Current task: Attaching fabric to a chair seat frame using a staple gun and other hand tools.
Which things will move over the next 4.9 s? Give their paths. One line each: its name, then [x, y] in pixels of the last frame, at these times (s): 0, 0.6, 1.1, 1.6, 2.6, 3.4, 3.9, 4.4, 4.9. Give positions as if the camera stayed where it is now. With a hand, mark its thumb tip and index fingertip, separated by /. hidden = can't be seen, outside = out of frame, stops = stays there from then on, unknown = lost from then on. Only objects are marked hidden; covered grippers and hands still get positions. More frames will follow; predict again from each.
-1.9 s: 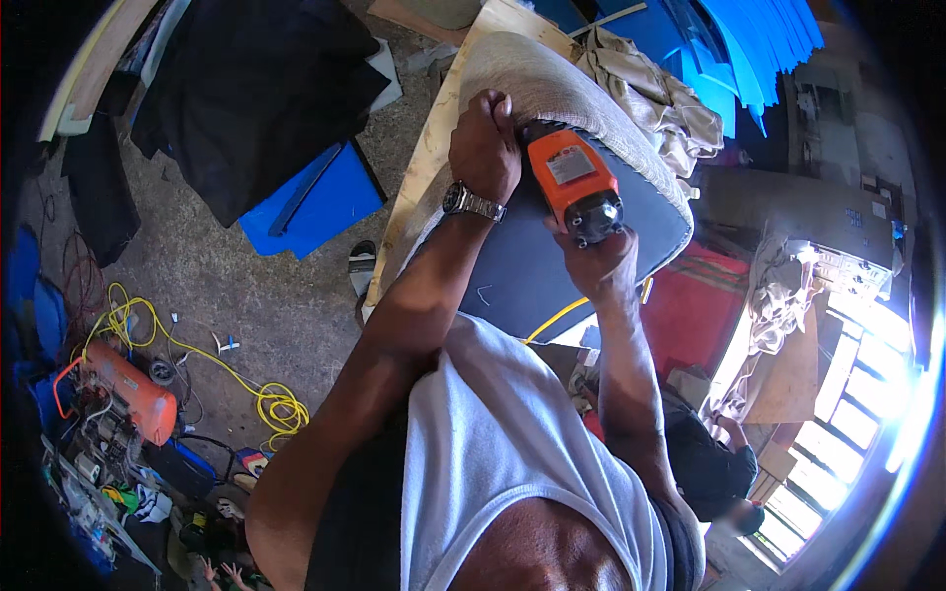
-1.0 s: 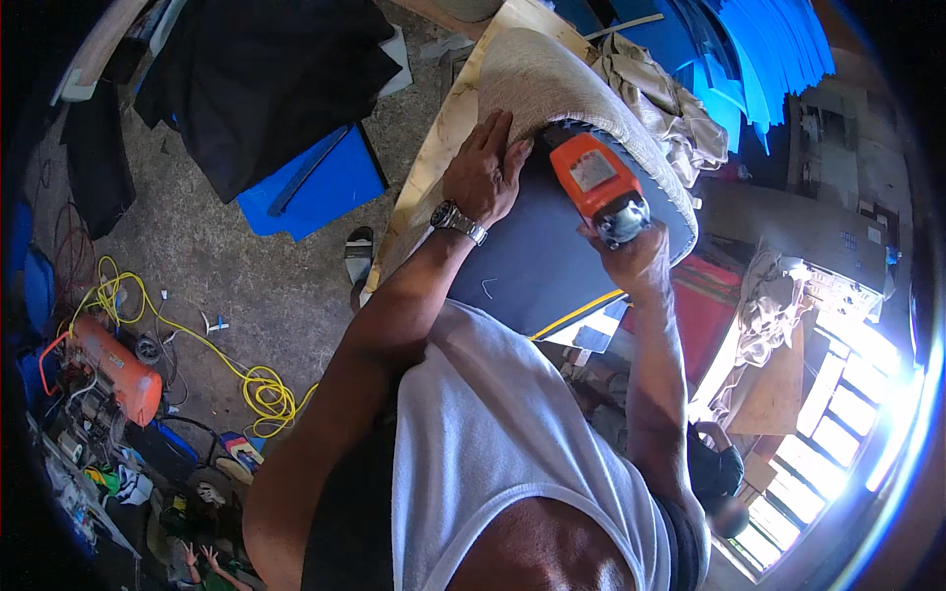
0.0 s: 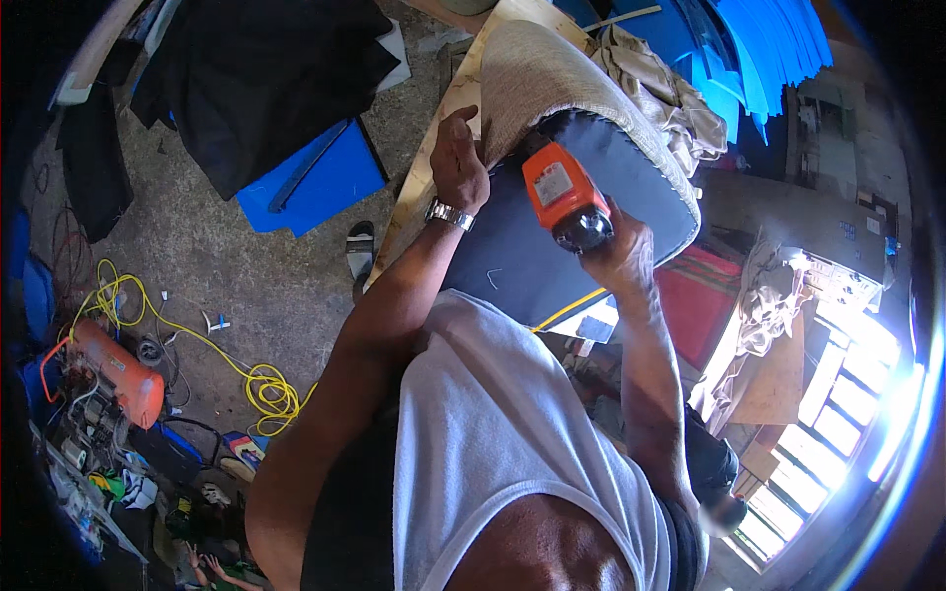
orange pneumatic staple gun: [565, 197] [551, 219] [529, 316] [570, 336] [587, 317] stops
beige upholstered chair seat with backrest: [554, 199] [570, 186] [566, 205] [575, 211] [575, 208] [538, 190] [522, 179] [489, 141] [525, 227]
left hand: [457, 125]/[473, 112] [450, 123]/[471, 113] [474, 42]/[485, 18] [561, 94]/[558, 64] [580, 100]/[575, 71] [578, 107]/[575, 92] [404, 34]/[410, 32] [320, 27]/[321, 47] [512, 81]/[480, 62]
right hand: [590, 237]/[591, 196] [570, 249]/[574, 205] [506, 330]/[516, 312] [536, 350]/[554, 339] [648, 237]/[622, 214] [653, 264]/[636, 258] [653, 283]/[656, 259] [610, 263]/[604, 250] [637, 332]/[610, 321]

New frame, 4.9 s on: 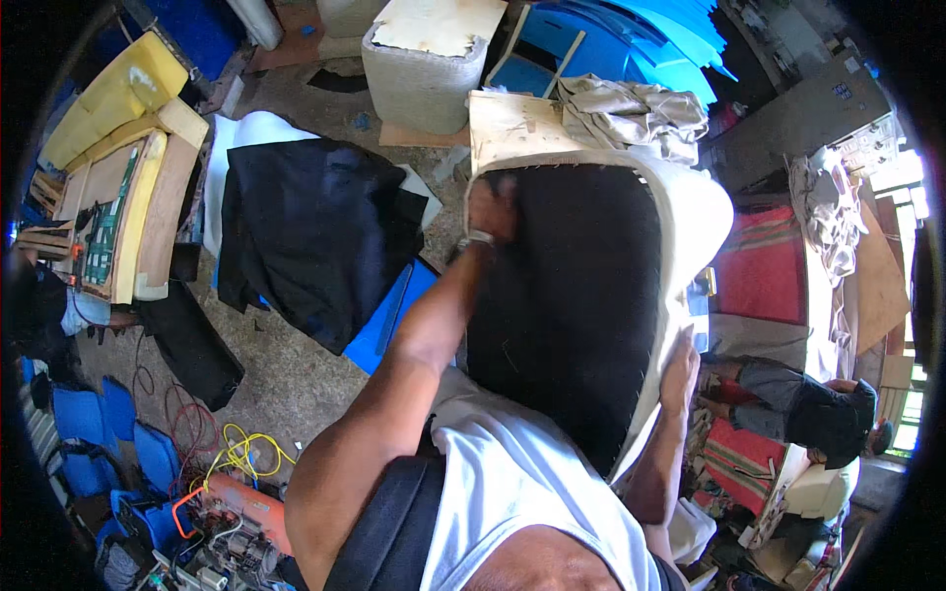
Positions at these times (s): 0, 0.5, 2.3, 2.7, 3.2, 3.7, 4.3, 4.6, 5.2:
beige upholstered chair seat with backrest: [584, 288] [509, 212] [475, 224] [487, 230] [506, 189] [545, 166] [509, 170] [509, 152] [498, 144]
left hand: [512, 184]/[484, 178] [464, 278]/[455, 238] [395, 277]/[385, 239] [356, 384]/[379, 379] [299, 213]/[284, 195] outside/[285, 10] [450, 8]/outside [412, 62]/outside [391, 52]/[353, 7]
right hand: [691, 327]/[673, 330] [525, 310]/[537, 266] [629, 223]/[651, 203] [625, 215]/[649, 193] [612, 128]/[628, 108] [631, 160]/[656, 145] [662, 178]/[693, 167] [641, 182]/[677, 166] [546, 97]/[548, 93]

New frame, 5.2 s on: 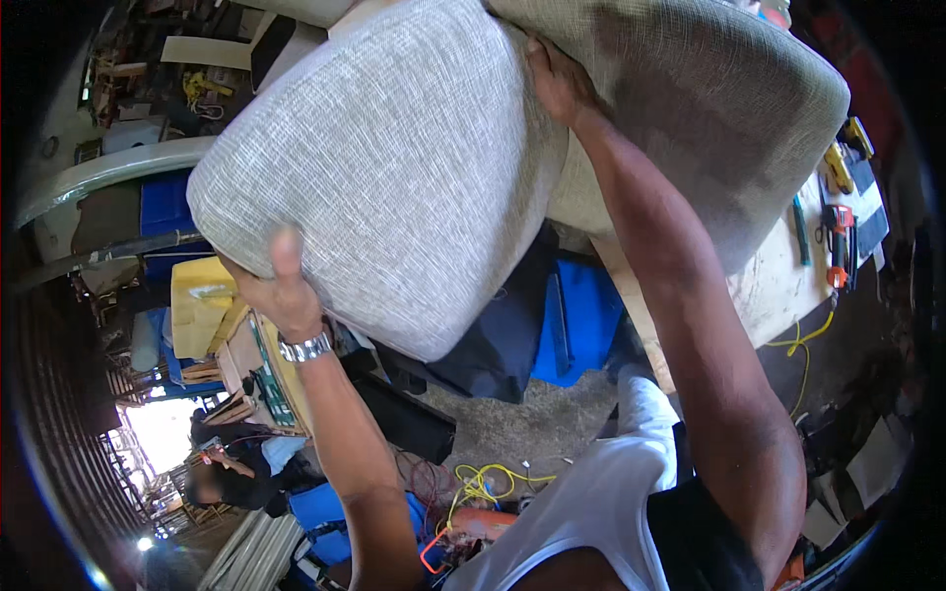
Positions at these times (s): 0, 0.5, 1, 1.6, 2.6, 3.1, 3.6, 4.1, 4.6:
beige upholstered chair seat with backrest: [517, 155] [518, 144] [540, 149] [514, 163] [568, 174] [581, 163] [508, 120] [408, 95] [304, 125]
left hand: [286, 227]/[228, 210] [297, 258]/[235, 239] [274, 261]/[228, 233] [244, 257]/[234, 232] [331, 56]/[234, 55] [275, 146]/[216, 129] [237, 202]/[267, 176] [294, 176]/[314, 174] [230, 364]/[235, 357]
right hand: [528, 40]/[531, 29] [538, 60]/[548, 59] [527, 87]/[521, 58] [383, 313]/[397, 253] [707, 225]/[723, 199] [762, 203]/[771, 196] [793, 237]/[805, 222] outside outside

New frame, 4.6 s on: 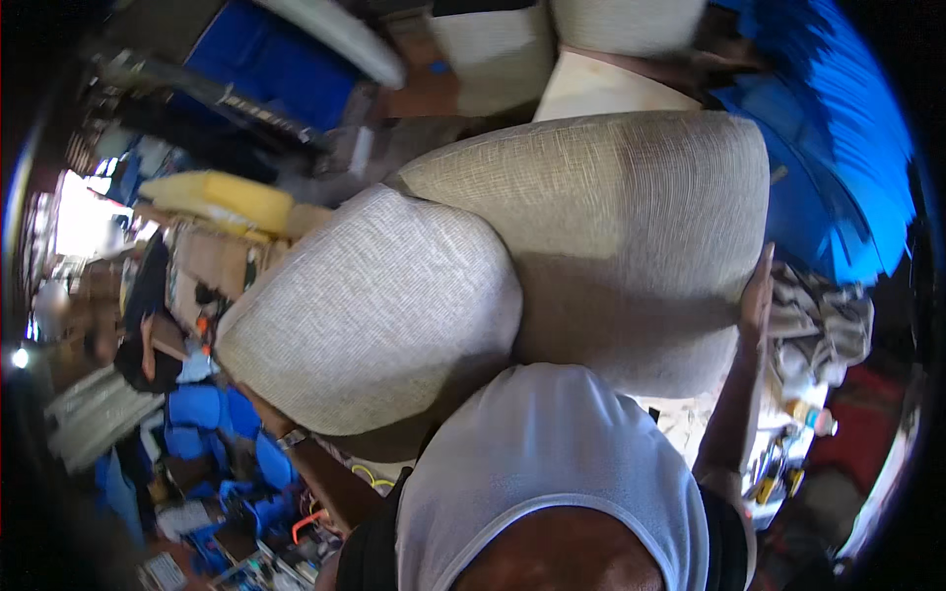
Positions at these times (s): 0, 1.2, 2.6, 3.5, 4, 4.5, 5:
beige upholstered chair seat with backrest: [517, 273] [493, 196] [446, 126] [484, 1] [517, 2] [544, 39] [528, 20]
left hand: [233, 382]/[234, 361] [240, 341]/[252, 311] [260, 175]/[271, 178] [315, 98]/[335, 91] [469, 117]/[489, 121] [441, 111]/[450, 117] [493, 49]/[498, 36]
right hand: [773, 244]/[757, 233] [735, 177]/[726, 165] [645, 100]/[650, 120] outside outside [545, 47]/[561, 31] [519, 29]/[525, 20]

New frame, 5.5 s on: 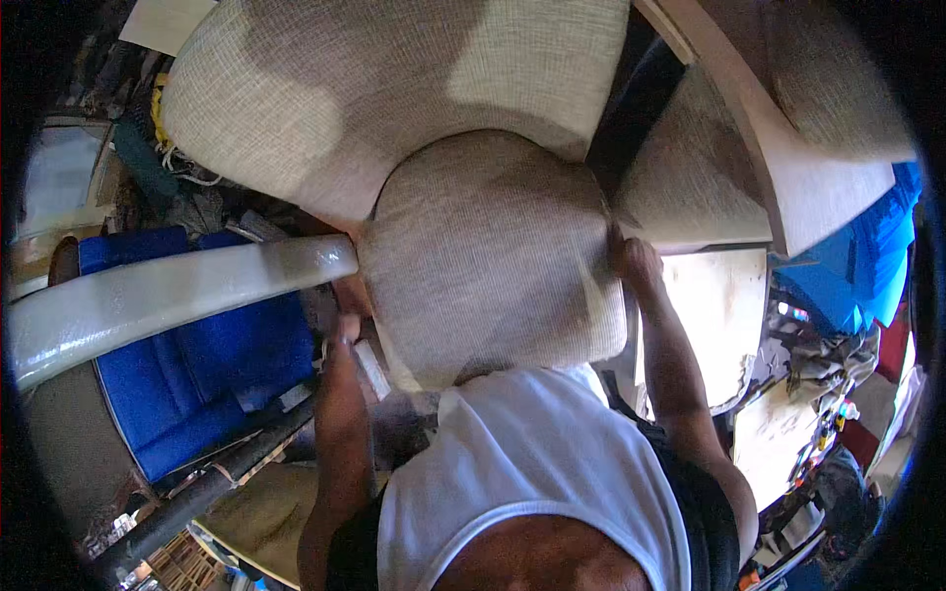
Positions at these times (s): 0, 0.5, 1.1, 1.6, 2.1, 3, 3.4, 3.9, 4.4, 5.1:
beige upholstered chair seat with backrest: [473, 185] [479, 194] [486, 195] [449, 177] [449, 174] [448, 155] [463, 183] stops
left hand: [354, 299]/[348, 300] [377, 310]/[363, 299] [382, 239]/[384, 239] [366, 244]/[357, 231] [431, 177]/[418, 161] [425, 181]/[419, 162] [357, 292]/[348, 287] [355, 346]/[347, 342] [342, 322]/[332, 316] [428, 245]/[416, 216]
right hand: [612, 245]/[618, 238] [594, 203]/[599, 182] [643, 259]/[635, 268] [454, 173]/[453, 148] [499, 174]/[498, 148] [557, 213]/[594, 193] [627, 345]/[631, 354] [670, 309]/[664, 316] [644, 249]/[631, 255] [621, 237]/[612, 238]

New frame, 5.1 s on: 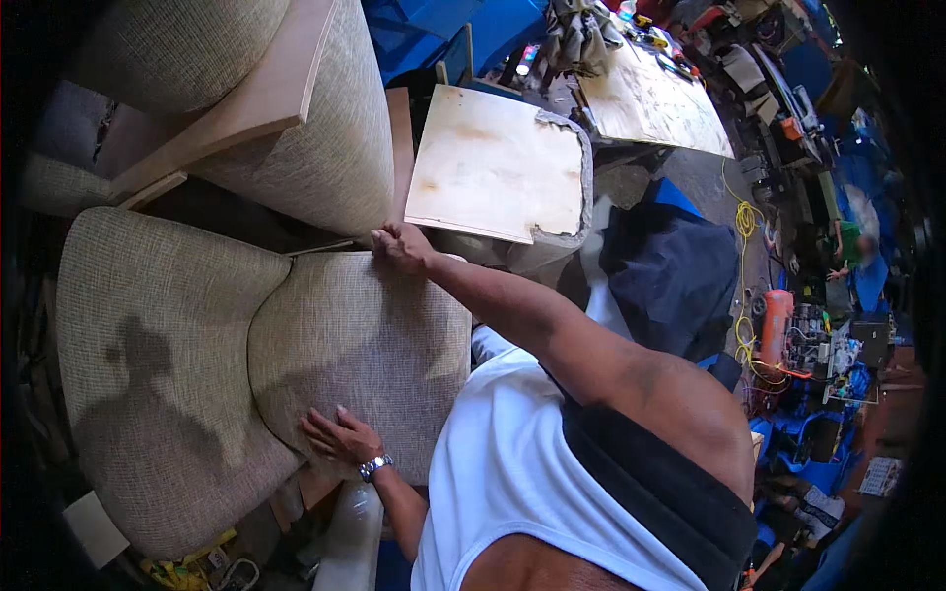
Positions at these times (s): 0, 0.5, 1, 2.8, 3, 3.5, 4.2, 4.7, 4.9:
left hand: [338, 412]/[309, 414] [343, 409]/[314, 413] [348, 413]/[318, 417] [327, 478]/[330, 483] [328, 489]/[330, 480] [344, 509]/[342, 493] [338, 517]/[340, 510] [360, 462]/[368, 461] [354, 508]/[359, 500]
right hand: [371, 235]/[375, 242] [429, 191]/[426, 196] [380, 252]/[386, 252] [371, 218]/[371, 207] [370, 211]/[374, 197] [362, 211]/[368, 209] [374, 210]/[378, 193] stops

